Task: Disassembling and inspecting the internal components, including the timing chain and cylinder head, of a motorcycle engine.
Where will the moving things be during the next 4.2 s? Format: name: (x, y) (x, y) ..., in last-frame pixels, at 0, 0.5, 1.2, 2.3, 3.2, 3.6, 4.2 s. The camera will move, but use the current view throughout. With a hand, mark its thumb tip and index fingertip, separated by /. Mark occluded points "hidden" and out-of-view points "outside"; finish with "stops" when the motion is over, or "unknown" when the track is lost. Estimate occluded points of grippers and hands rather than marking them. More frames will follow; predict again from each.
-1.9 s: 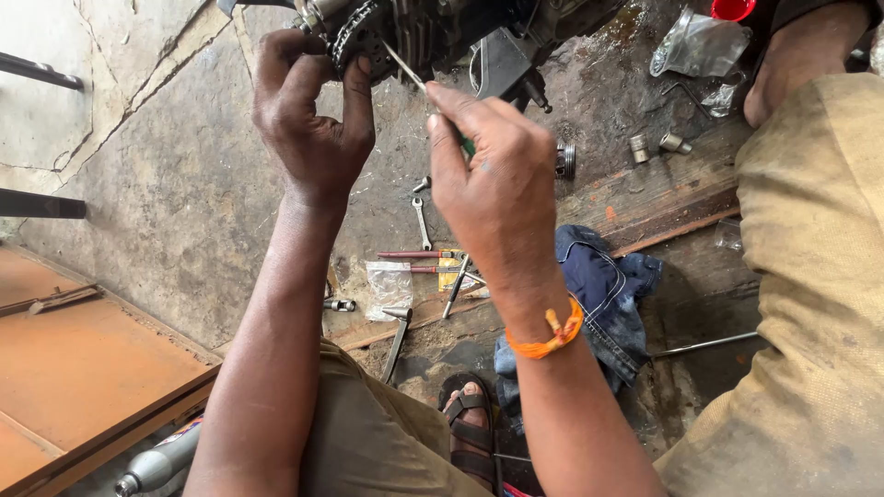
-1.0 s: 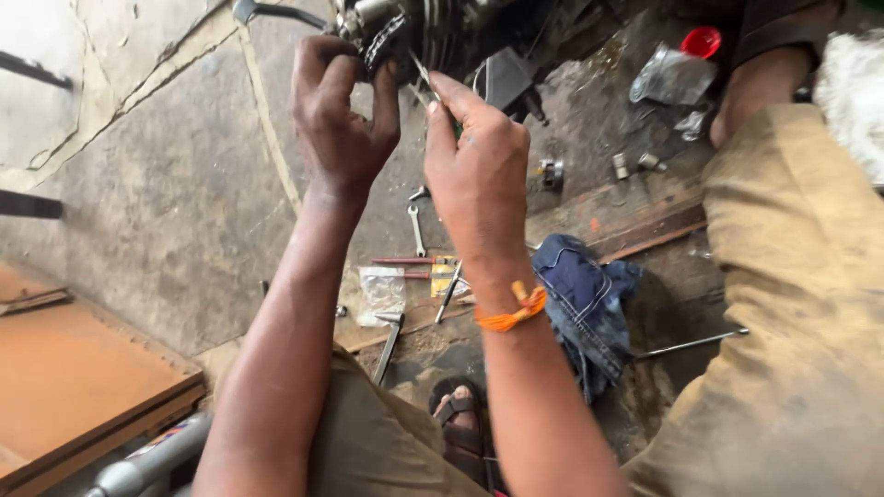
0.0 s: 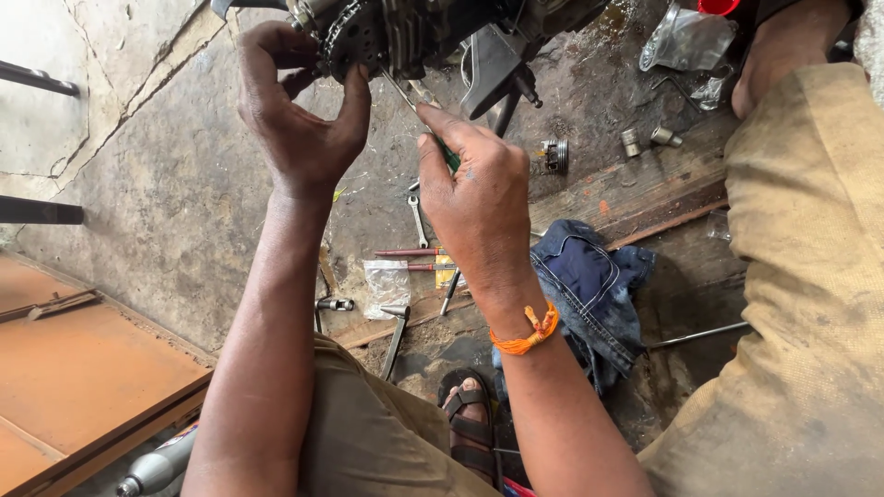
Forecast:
green-handled screwdriver: (425, 124) (417, 113) (431, 113) (425, 91) (424, 119) (415, 108) (427, 133)
left hand: (358, 64)/(304, 40) (362, 47)/(299, 24) (354, 40)/(303, 14) (355, 43)/(307, 28) (353, 60)/(318, 41) (357, 55)/(313, 40) (355, 53)/(302, 27)
right hand: (423, 135)/(423, 106) (410, 121)/(408, 89) (431, 128)/(430, 94) (422, 102)/(418, 67) (424, 133)/(424, 103) (414, 124)/(412, 90) (422, 142)/(431, 117)

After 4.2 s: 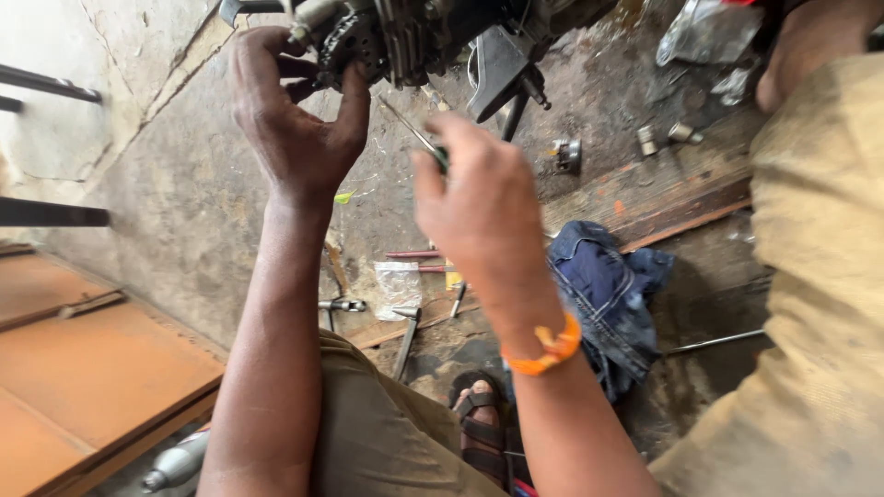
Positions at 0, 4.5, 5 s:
cam sprocket with timing chain: (354, 47) hidden (576, 16)
left hand: (352, 62)/(297, 39) (339, 172)/(314, 178) (323, 175)/(292, 157)
right hand: (420, 151)/(430, 125) outside unknown

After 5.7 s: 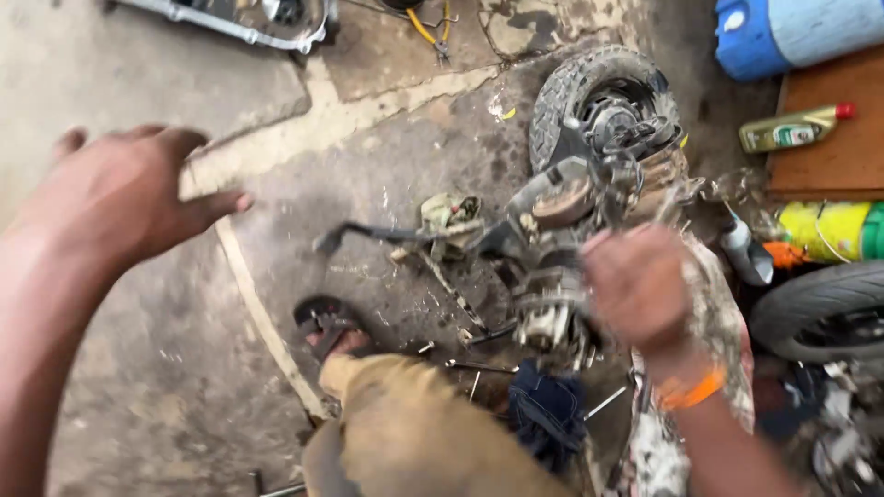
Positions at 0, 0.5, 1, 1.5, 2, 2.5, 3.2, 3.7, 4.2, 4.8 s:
green-handled screwdriver: (683, 296) (570, 265) (481, 241) hidden hidden hidden (488, 270) (417, 329) (367, 371) (353, 341)
round rusty flywheel: (561, 204) (561, 204) (561, 204) (561, 204) (554, 200) (553, 205) (565, 206) (565, 190) (592, 241) hidden
left hand: (247, 209)/(189, 142) (524, 92)/(504, 96) (519, 116)/(516, 114) (536, 161)/(547, 149) (550, 173)/(559, 152) (558, 168)/(570, 156) (574, 185)/(583, 160) (580, 184)/(576, 164) (597, 213)/(590, 173) (617, 370)/(614, 384)
right hand: (578, 254)/(587, 245) (560, 177)/(563, 136) (470, 135)/(473, 104) (486, 163)/(505, 139) (493, 201)/(513, 186) (486, 184)/(507, 160) (510, 152)/(531, 134) outside/(526, 488) (420, 370)/(430, 367) (536, 378)/(550, 377)

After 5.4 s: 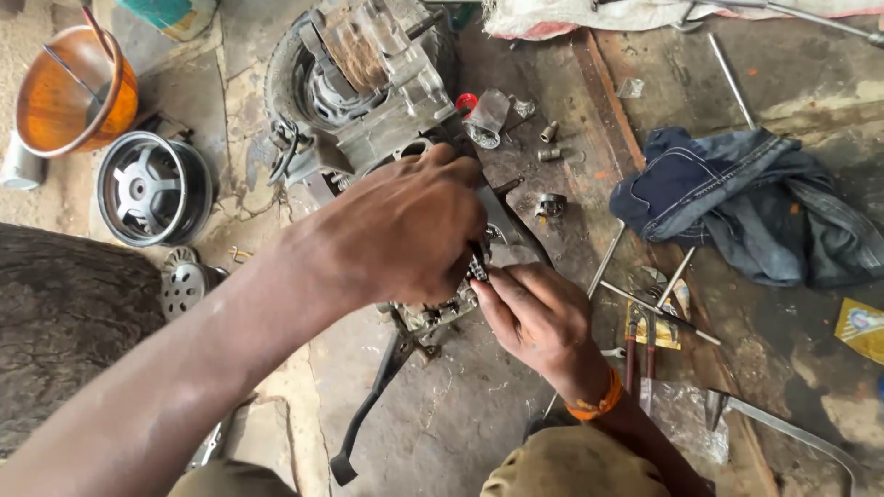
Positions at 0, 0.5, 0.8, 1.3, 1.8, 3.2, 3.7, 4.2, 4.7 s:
green-handled screwdriver: (552, 400) (552, 400) (552, 400) (552, 400) (552, 400) hidden (509, 279) (473, 265) (476, 262)
cam sprocket with timing chain: (475, 265) (485, 270) (480, 271) (459, 269) (456, 261) (459, 265) (442, 261) (454, 261) (455, 257)
left hand: (425, 271)/(434, 259) (445, 266)/(442, 255) (466, 227)/(441, 232) (468, 244)/(437, 282) (503, 250)/(483, 252) (482, 275)/(505, 243) (466, 270)/(500, 252) (484, 303)/(515, 264) (499, 299)/(518, 266)
right hand: (479, 281)/(490, 269) (480, 285)/(490, 275) (503, 270)/(494, 289) (501, 266)/(501, 274) (505, 266)/(507, 277) (593, 378)/(587, 352) (578, 278)/(569, 255) (552, 254)/(543, 231) (552, 253)/(543, 230)

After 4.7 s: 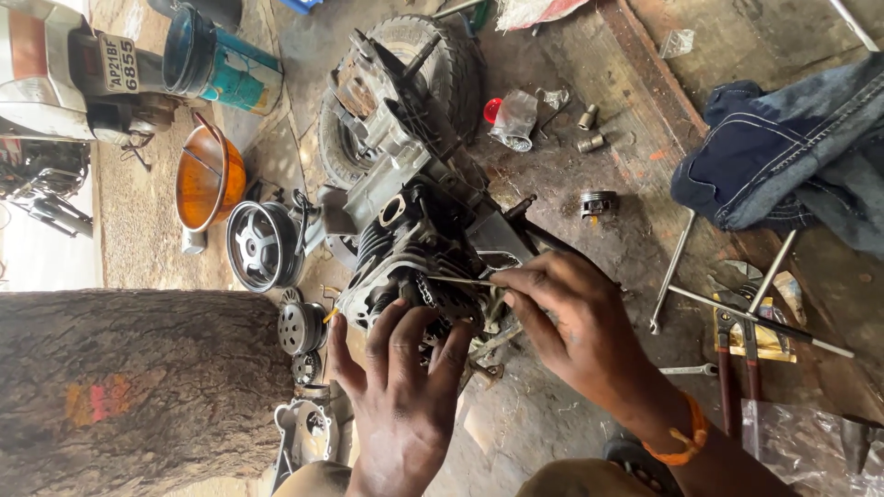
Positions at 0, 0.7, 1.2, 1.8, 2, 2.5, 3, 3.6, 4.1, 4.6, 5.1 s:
green-handled screwdriver: (497, 284) (478, 253) (486, 296) (542, 303) (484, 288) (482, 292) (481, 295) (479, 290) (480, 291) (501, 273) (474, 293)
cam sprocket with timing chain: (437, 302) (432, 289) (433, 310) (434, 300) (436, 301) (431, 294) (424, 289) (442, 311) (442, 314) (450, 316) (442, 309)
left hand: (456, 355)/(464, 323) (447, 349)/(449, 310) (424, 334)/(431, 304) (429, 339)/(442, 298) (432, 337)/(449, 296) (447, 342)/(441, 297) (441, 340)/(442, 307) (426, 316)/(417, 297) (428, 331)/(443, 300) (427, 343)/(457, 318) (430, 332)/(443, 316)
right hand: (508, 300)/(495, 277) (481, 264)/(481, 251) (494, 318)/(488, 297) (548, 325)/(540, 300) (499, 310)/(482, 294) (456, 316)/(453, 292) (455, 326)/(456, 298) (457, 315)/(460, 302) (455, 318)/(458, 305) (486, 306)/(493, 278) (478, 300)/(486, 297)

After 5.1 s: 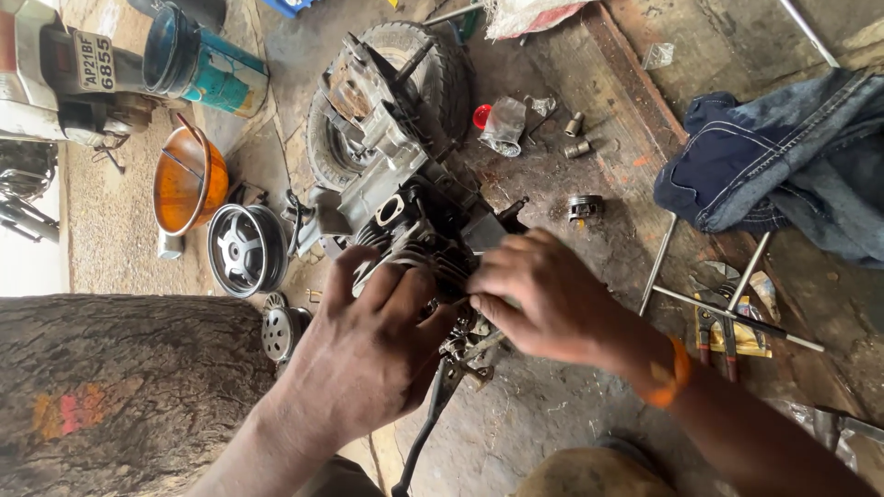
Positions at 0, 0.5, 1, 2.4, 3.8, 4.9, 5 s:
green-handled screwdriver: (472, 297) (501, 249) (480, 301) (511, 336) (493, 332) (524, 378) (526, 379)
left hand: (434, 334)/(446, 319) (452, 332)/(459, 319) (433, 327)/(453, 295) (458, 328)/(462, 309) (473, 317)/(466, 307) (470, 309)/(466, 306) (472, 318)/(465, 313)
right hand: (477, 304)/(484, 301) (501, 249)/(508, 264) (493, 316)/(480, 303) (476, 346)/(479, 337) (468, 329)/(481, 314) (471, 335)/(481, 322) (474, 335)/(481, 322)

